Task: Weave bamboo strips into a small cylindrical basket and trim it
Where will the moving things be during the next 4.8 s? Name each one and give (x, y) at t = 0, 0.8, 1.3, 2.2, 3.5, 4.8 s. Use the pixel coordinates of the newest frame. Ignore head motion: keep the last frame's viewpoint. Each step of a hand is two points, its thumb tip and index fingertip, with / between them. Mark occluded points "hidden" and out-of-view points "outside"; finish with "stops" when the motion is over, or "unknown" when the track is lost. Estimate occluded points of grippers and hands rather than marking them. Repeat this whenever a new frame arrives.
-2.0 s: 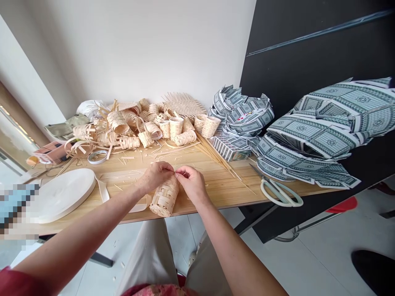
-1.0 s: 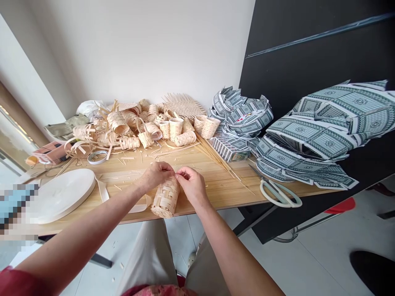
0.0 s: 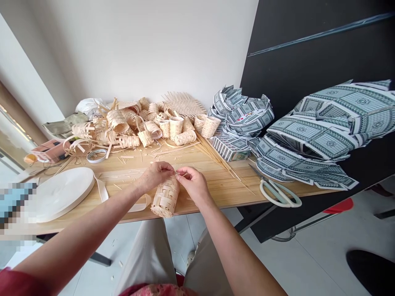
right hand: (177, 176)/(176, 173) (176, 171)/(176, 174) (173, 171)/(172, 174) (176, 170)/(176, 173) (185, 166)/(184, 172) (177, 170)/(175, 173)

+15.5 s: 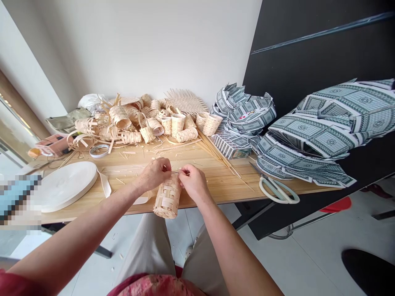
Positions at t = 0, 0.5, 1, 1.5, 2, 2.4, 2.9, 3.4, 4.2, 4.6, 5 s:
left hand: (166, 173)/(169, 174) (164, 174)/(168, 175) (167, 174)/(170, 176) (167, 174)/(171, 176) (165, 166)/(167, 166) (172, 172)/(172, 172) (170, 171)/(171, 173) (162, 167)/(159, 169) (170, 165)/(169, 167) (169, 167)/(169, 169) (169, 168)/(168, 171)
right hand: (182, 173)/(180, 175) (183, 173)/(183, 176) (182, 171)/(177, 173) (180, 175)/(178, 176) (180, 176)/(179, 177) (178, 176)/(177, 177) (178, 176)/(176, 177) (176, 177)/(176, 177) (173, 176)/(172, 175) (176, 178)/(174, 176) (179, 172)/(178, 172)

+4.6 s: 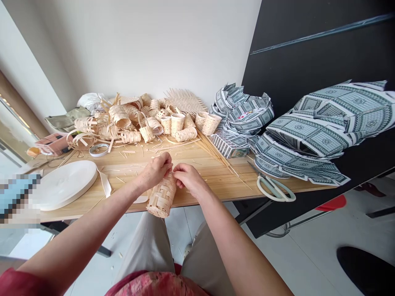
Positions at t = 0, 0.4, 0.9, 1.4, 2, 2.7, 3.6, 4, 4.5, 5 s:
small cylindrical woven bamboo basket: (162, 196) (160, 193) (162, 193) (158, 191) (162, 198) (168, 175) stops
white-handled scissors: (268, 183) (268, 183) (265, 179) (242, 180) (197, 182) (176, 171) (170, 168) (190, 171) (192, 205) (187, 201)
white ribbon strip: (136, 200) (136, 200) (136, 200) (136, 200) (136, 200) (119, 199) stops
left hand: (168, 166)/(168, 167) (168, 167)/(167, 170) (170, 167)/(167, 170) (161, 175)/(166, 165) (168, 188)/(163, 173) (171, 177)/(166, 177) (159, 179)/(160, 177) (161, 173)/(160, 175) stops
right hand: (175, 177)/(174, 175) (178, 171)/(177, 171) (275, 187)/(272, 185) unknown

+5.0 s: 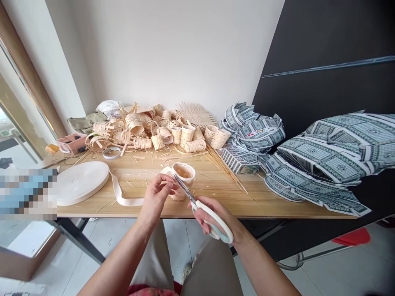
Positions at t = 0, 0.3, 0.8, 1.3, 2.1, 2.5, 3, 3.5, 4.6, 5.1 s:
small cylindrical woven bamboo basket: (182, 182) (182, 182) (182, 182) (182, 182) (183, 181) (178, 186) (173, 184) (198, 193) stops
white-handled scissors: (202, 210) (201, 210) (221, 214) (225, 196) (184, 177) (178, 184) (184, 183) (215, 210) hidden hidden
white ribbon strip: (131, 202) (131, 202) (134, 201) (134, 201) (122, 198) (129, 198) (127, 202) (130, 202) (136, 204) (135, 204)
left hand: (174, 182)/(172, 184) (173, 182)/(172, 184) (135, 223)/(132, 229) (166, 178)/(167, 167) (177, 185)/(169, 192) (178, 196)/(174, 199) (170, 196)/(169, 204) (171, 189)/(172, 198) (180, 196)/(176, 206) (178, 198)/(173, 209)
right hand: (192, 210)/(190, 210) (192, 207)/(190, 211) (211, 212)/(208, 208) (209, 198)/(217, 185) (189, 182)/(184, 172) (180, 189)/(176, 178) (177, 189)/(180, 175) (206, 206)/(199, 200) unknown

